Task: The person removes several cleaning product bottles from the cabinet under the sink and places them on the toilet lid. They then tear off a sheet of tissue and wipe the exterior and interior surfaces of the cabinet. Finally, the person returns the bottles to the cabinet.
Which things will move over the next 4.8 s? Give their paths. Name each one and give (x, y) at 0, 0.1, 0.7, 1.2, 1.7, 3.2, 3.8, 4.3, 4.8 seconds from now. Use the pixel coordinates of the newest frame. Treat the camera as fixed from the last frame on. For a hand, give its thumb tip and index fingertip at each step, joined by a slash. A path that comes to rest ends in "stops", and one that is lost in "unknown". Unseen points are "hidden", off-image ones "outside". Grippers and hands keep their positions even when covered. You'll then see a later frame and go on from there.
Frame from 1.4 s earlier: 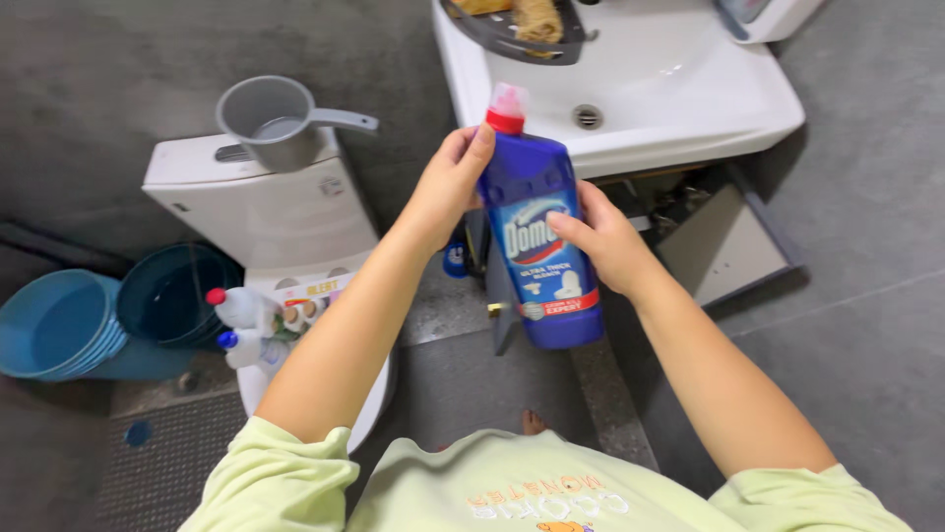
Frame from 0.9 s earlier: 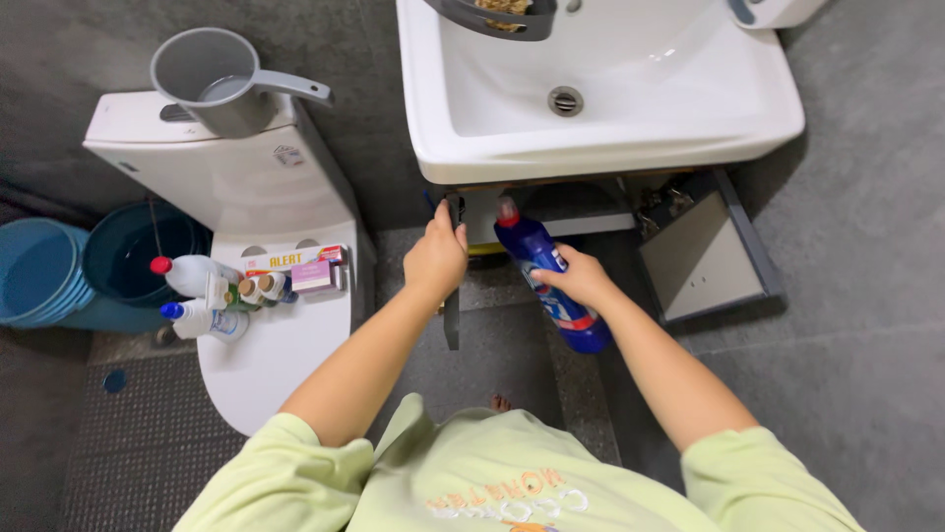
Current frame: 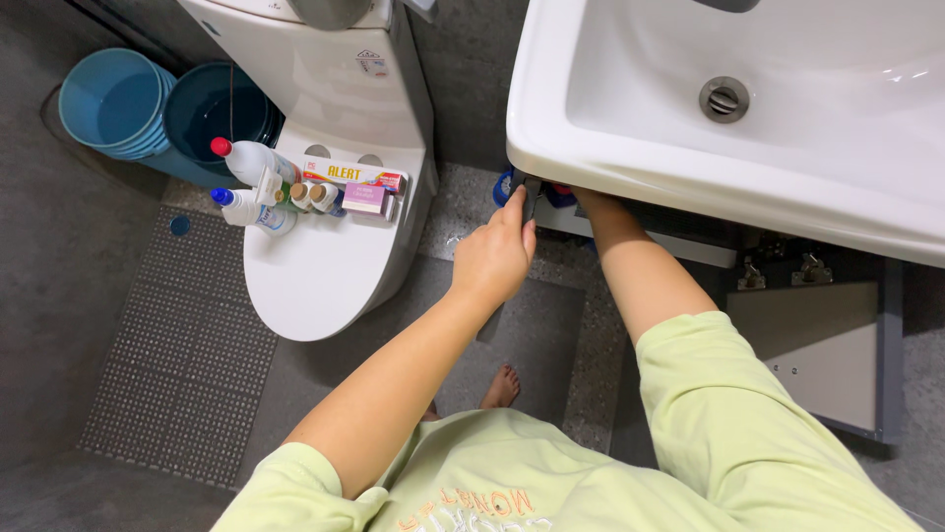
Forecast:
white Tuff cleaner bottle with blue cap: (253, 211) (253, 211) (253, 211) (253, 211) (253, 211) (202, 237) (212, 213) (594, 328) (604, 293)
left hand: (531, 225)/(517, 188) (531, 224)/(518, 187) (535, 229)/(521, 189) (536, 226)/(524, 189) (535, 225)/(517, 189) (194, 230)/(181, 213) (110, 131)/(151, 76) (613, 284)/(645, 179) (553, 323)/(554, 303)
right hand: (548, 152)/(557, 136) (545, 151)/(553, 134) (534, 149)/(544, 133) (559, 178)/(569, 164) (593, 241)/(605, 224) (234, 276)/(246, 265) (198, 239)/(234, 202) (593, 349)/(615, 288) (588, 293)/(614, 260)

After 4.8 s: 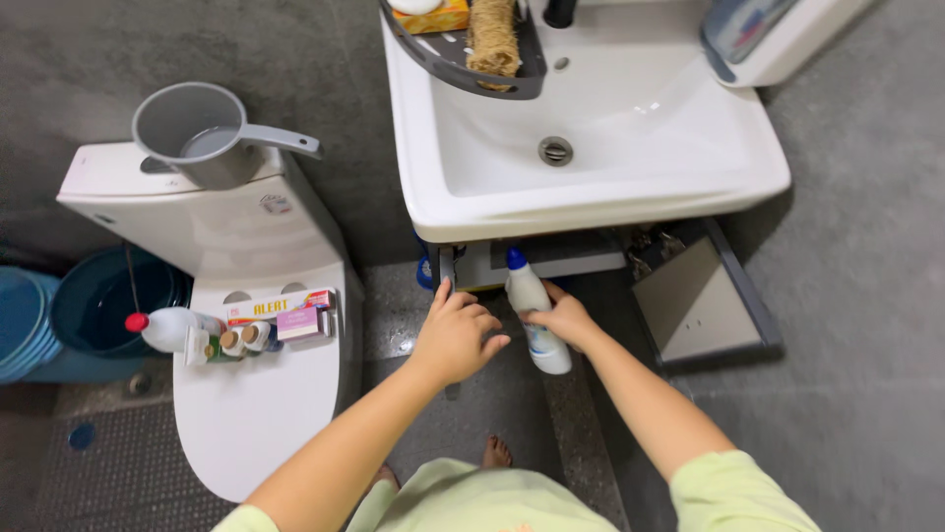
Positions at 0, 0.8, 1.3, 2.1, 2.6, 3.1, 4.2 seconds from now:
green and white tube: (204, 346) (204, 346) (204, 346) (204, 346) (204, 346) (194, 359) (191, 318)
left hand: (502, 343)/(496, 328) (476, 332)/(489, 319) (480, 329)/(495, 315) (486, 314)/(485, 303) (239, 366)/(233, 368) (201, 372)/(180, 366) (152, 320)/(185, 297)
right hand: (522, 317)/(532, 286) (475, 227)/(483, 212) (469, 223)/(475, 212) (507, 260)/(509, 261) (298, 330)/(303, 314) (236, 429)/(247, 413) (194, 379)/(225, 354)

